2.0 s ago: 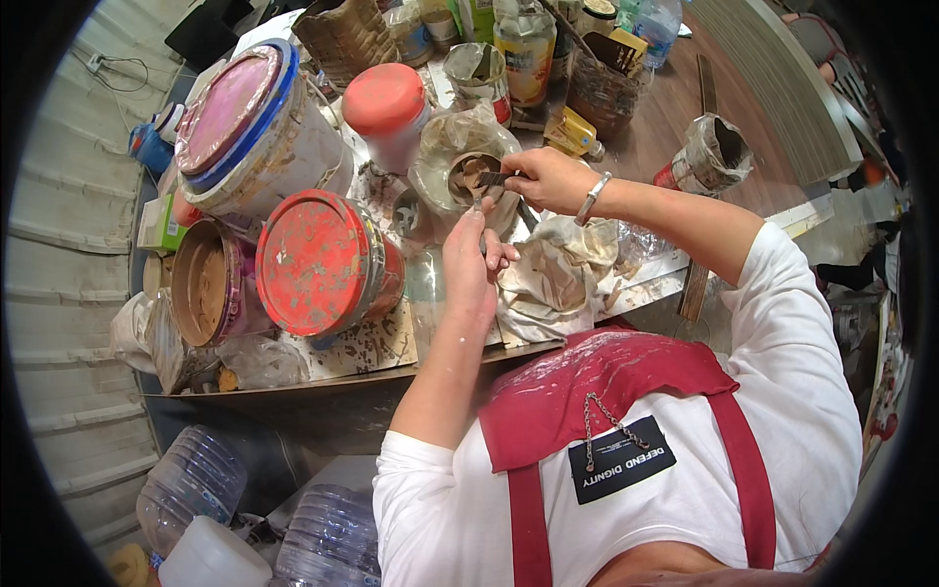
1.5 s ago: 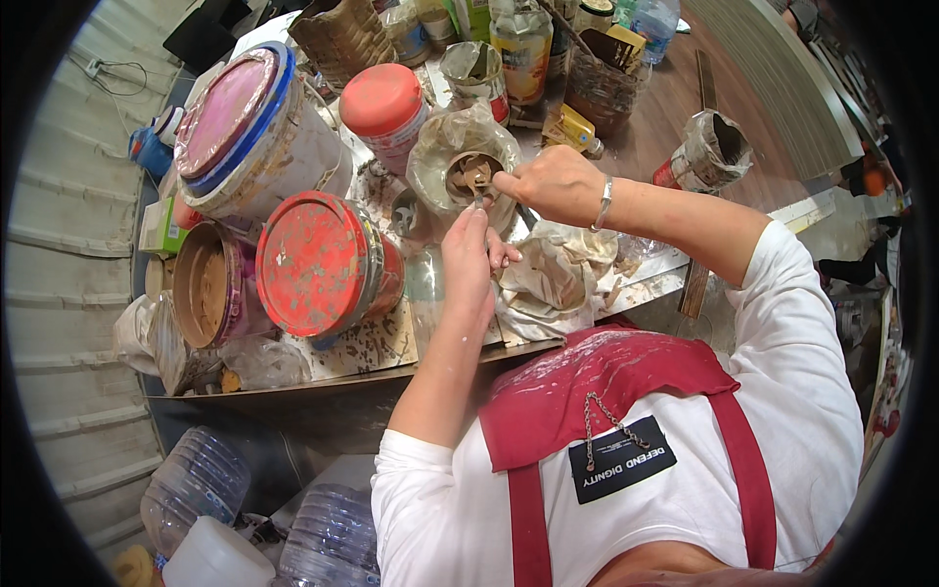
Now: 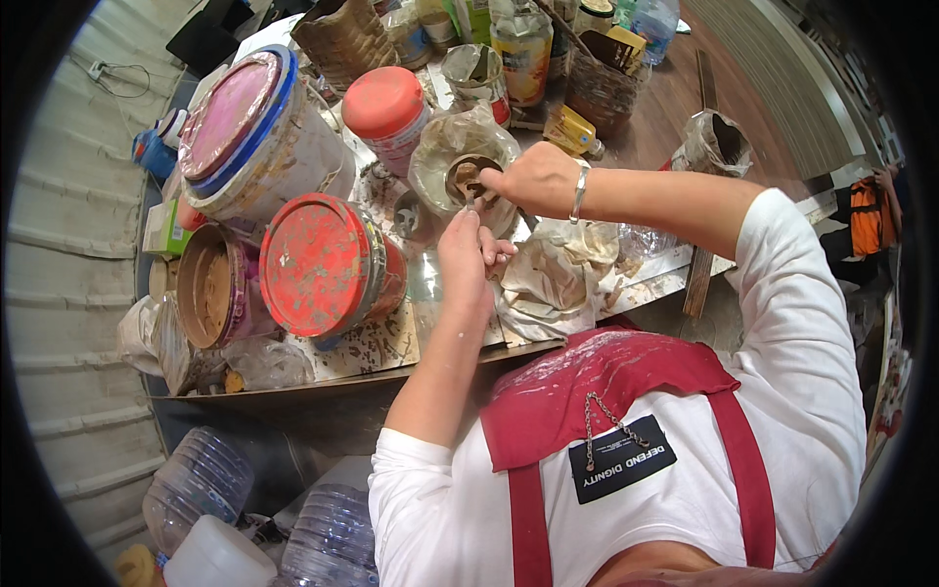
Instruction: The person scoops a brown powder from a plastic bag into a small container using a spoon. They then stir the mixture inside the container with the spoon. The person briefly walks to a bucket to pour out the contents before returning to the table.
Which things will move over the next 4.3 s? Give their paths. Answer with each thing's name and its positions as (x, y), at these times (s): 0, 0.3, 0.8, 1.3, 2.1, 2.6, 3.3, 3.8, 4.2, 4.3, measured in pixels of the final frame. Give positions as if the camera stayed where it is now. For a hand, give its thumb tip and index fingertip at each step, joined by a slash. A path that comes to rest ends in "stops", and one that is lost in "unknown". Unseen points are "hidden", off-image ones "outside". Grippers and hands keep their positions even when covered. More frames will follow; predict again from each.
thin flat metal scraper: (477, 182) (496, 186) (495, 191) (491, 193) (491, 193) (497, 177) (483, 186) (489, 183) (490, 193) (489, 193)
right hand: (509, 192)/(508, 181) (514, 192)/(514, 182) (529, 198)/(524, 188) (526, 196)/(518, 187) (524, 194)/(520, 185) (512, 185)/(513, 180) (515, 188)/(510, 180) (509, 190)/(510, 182) (522, 195)/(516, 186) (522, 194)/(516, 185)

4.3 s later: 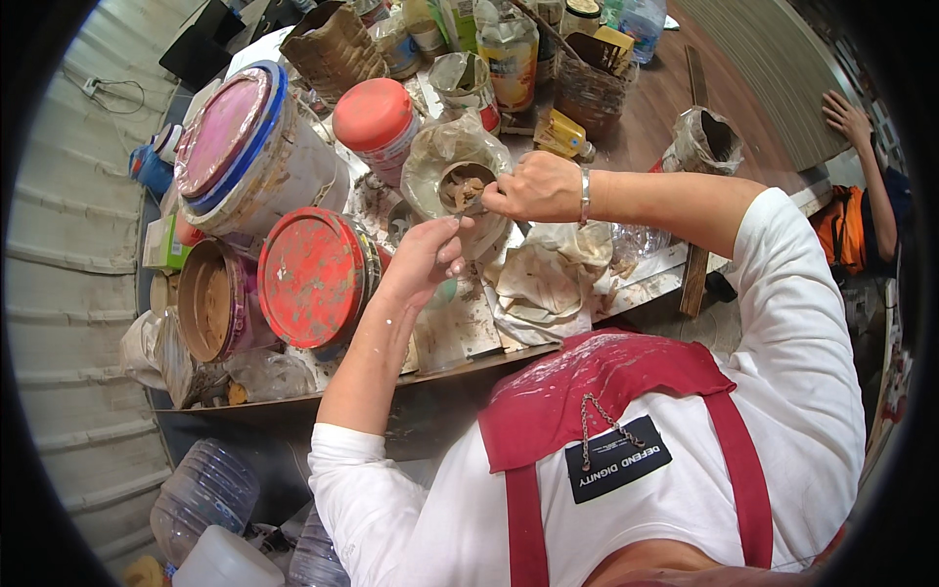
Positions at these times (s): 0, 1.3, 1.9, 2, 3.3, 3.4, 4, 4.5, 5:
gray-handled spoon-like tool: (459, 223) (467, 223) (462, 230) (461, 232) (468, 227) (467, 232) (482, 224) (478, 218) (470, 222)
thin flat metal scraper: (480, 201) (473, 208) (474, 201) (473, 207) (480, 198) (484, 201) (503, 166) (492, 191) (483, 193)
left hand: (455, 220)/(471, 225) (462, 223)/(477, 224) (457, 223)/(470, 222) (462, 220)/(473, 226) (468, 216)/(481, 226) (474, 220)/(485, 230) (483, 219)/(498, 228) (479, 212)/(490, 221) (469, 215)/(478, 221)
right hand: (513, 201)/(506, 192) (505, 209)/(506, 200) (506, 211)/(499, 200) (508, 217)/(501, 207) (515, 201)/(506, 193) (520, 190)/(510, 182) (526, 168)/(525, 167) (529, 195)/(520, 187) (513, 191)/(495, 181)

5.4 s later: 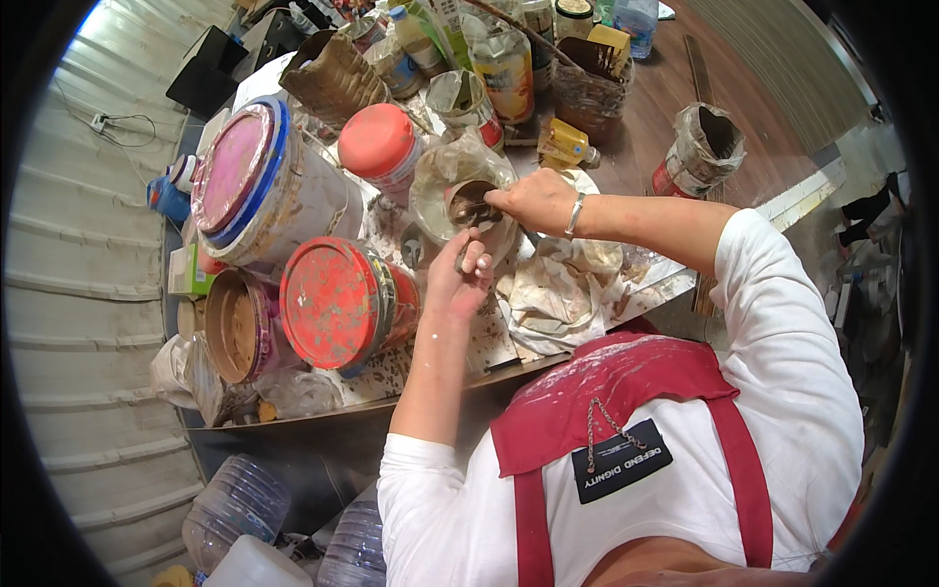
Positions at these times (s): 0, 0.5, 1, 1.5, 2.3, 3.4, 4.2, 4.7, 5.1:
gray-handled spoon-like tool: (475, 239) (472, 236) (467, 242) (466, 238) (463, 229) (461, 227) (465, 221) stops

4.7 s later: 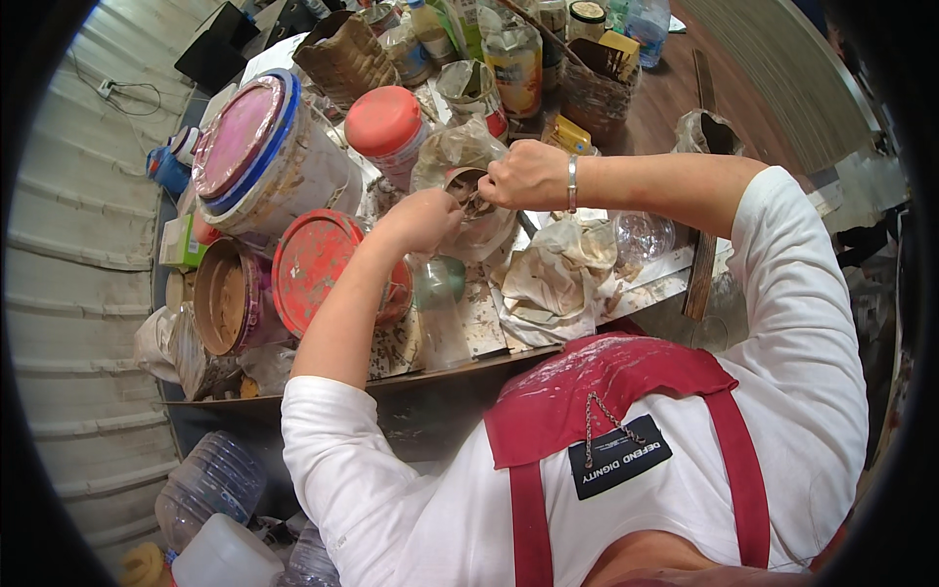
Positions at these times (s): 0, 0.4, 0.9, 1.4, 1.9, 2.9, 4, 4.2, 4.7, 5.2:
gray-handled spoon-like tool: (467, 203) (466, 203) (464, 200) (462, 203) (462, 207) (461, 204) (458, 209) (456, 211) (459, 207) (454, 217)
left hand: (457, 216)/(448, 234) (456, 214)/(447, 233) (455, 215)/(445, 231) (458, 213)/(446, 223) (453, 221)/(446, 232) (439, 228)/(439, 225) (450, 219)/(440, 225) (451, 220)/(438, 227) (457, 213)/(447, 225) (447, 225)/(451, 243)

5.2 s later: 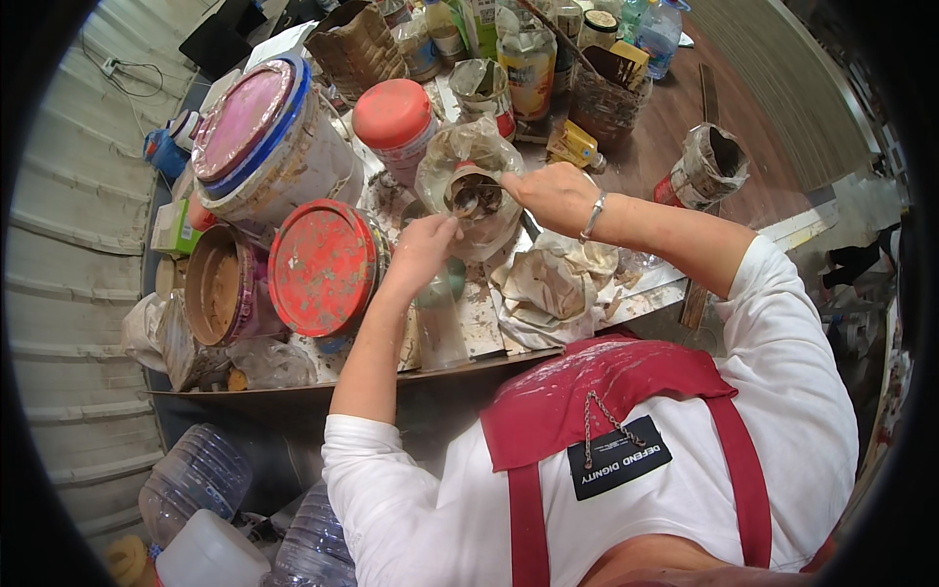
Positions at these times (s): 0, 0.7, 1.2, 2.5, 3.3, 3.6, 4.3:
gray-handled spoon-like tool: (459, 214) (457, 214) (452, 218) (452, 216) (455, 236) (456, 233) (384, 285)
thin flat metal scraper: (490, 183) (482, 189) (478, 194) (484, 177) (484, 177) (479, 195) (392, 176)
left hand: (452, 222)/(454, 240) (455, 224)/(442, 231) (442, 231)/(434, 236) (441, 225)/(453, 237) (443, 238)/(457, 246) (445, 245)/(455, 257) (376, 292)/(393, 305)
right hand: (530, 197)/(526, 187) (513, 204)/(515, 194) (513, 213)/(511, 202) (522, 201)/(517, 189) (521, 195)/(520, 187) (511, 216)/(506, 201) (419, 162)/(407, 158)

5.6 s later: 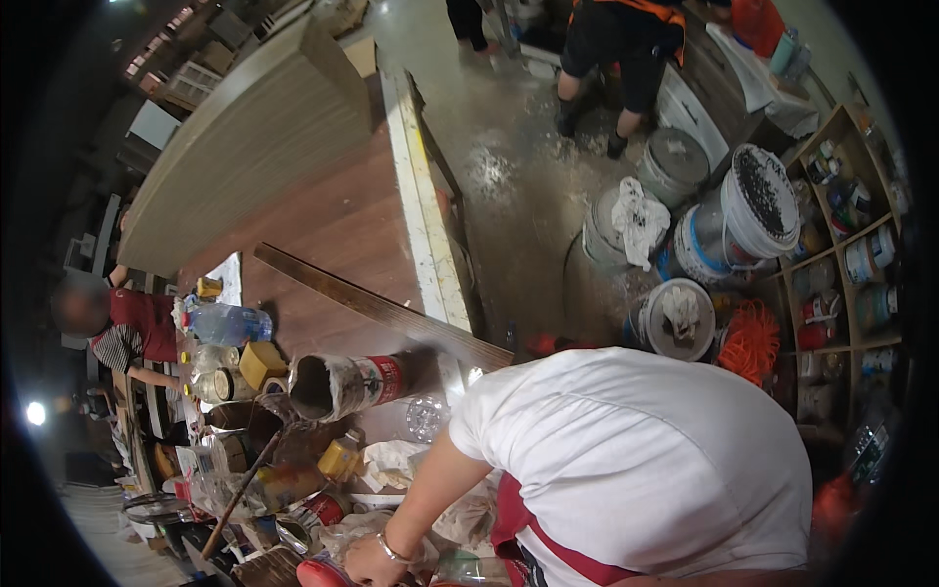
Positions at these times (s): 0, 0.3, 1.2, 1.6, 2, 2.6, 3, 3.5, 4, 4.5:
small brown-stained plastic cup: hidden hidden (386, 509) (318, 339) (316, 247) (359, 225) (373, 228) (399, 221) (455, 184) (539, 109)
gray-handled spoon-like tool: hidden hidden (416, 574) (398, 573) (410, 575) (422, 566) (424, 546) (446, 531) (446, 441) (438, 337)
left hand: (393, 583)/(397, 570) (386, 572)/(382, 557) (401, 578)/(389, 562) (398, 575)/(393, 564) (413, 579)/(406, 570) (433, 571)/(429, 561) (433, 556)/(429, 544) (436, 531)/(438, 518) (442, 451)/(451, 438) (442, 349)/(452, 338)
right hand: outside/(375, 576) (407, 585)/(403, 576) (427, 533)/(352, 520) (360, 382)/(303, 338) (344, 270)/(299, 225) (378, 253)/(346, 204) (394, 251)/(363, 201) (407, 259)/(393, 202) (456, 213)/(453, 159) (533, 129)/(544, 98)

